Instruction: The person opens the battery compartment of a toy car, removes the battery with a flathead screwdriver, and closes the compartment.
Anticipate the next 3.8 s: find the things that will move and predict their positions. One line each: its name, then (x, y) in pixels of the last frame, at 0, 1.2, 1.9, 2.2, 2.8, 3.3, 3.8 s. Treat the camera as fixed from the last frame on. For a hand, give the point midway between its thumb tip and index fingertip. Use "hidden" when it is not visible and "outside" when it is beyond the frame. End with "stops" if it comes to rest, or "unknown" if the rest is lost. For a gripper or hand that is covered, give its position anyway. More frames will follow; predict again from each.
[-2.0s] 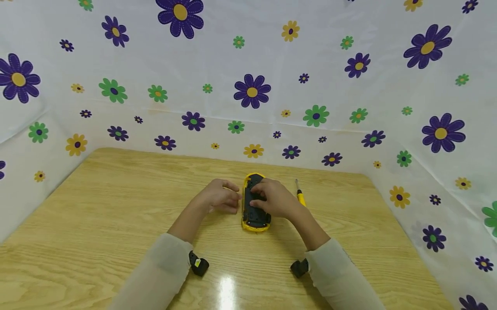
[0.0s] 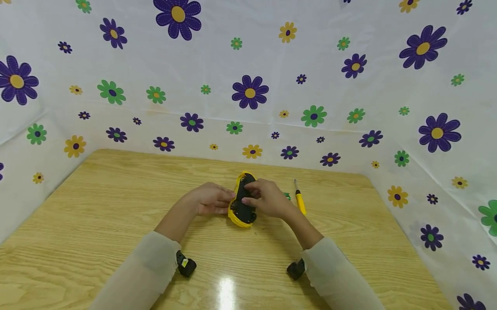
left hand: (237, 194) (240, 188) (244, 188) (245, 186) (244, 188) (247, 189) (248, 190)
right hand: (245, 193) (246, 190) (248, 187) (250, 187) (254, 188) (256, 192) (256, 196)

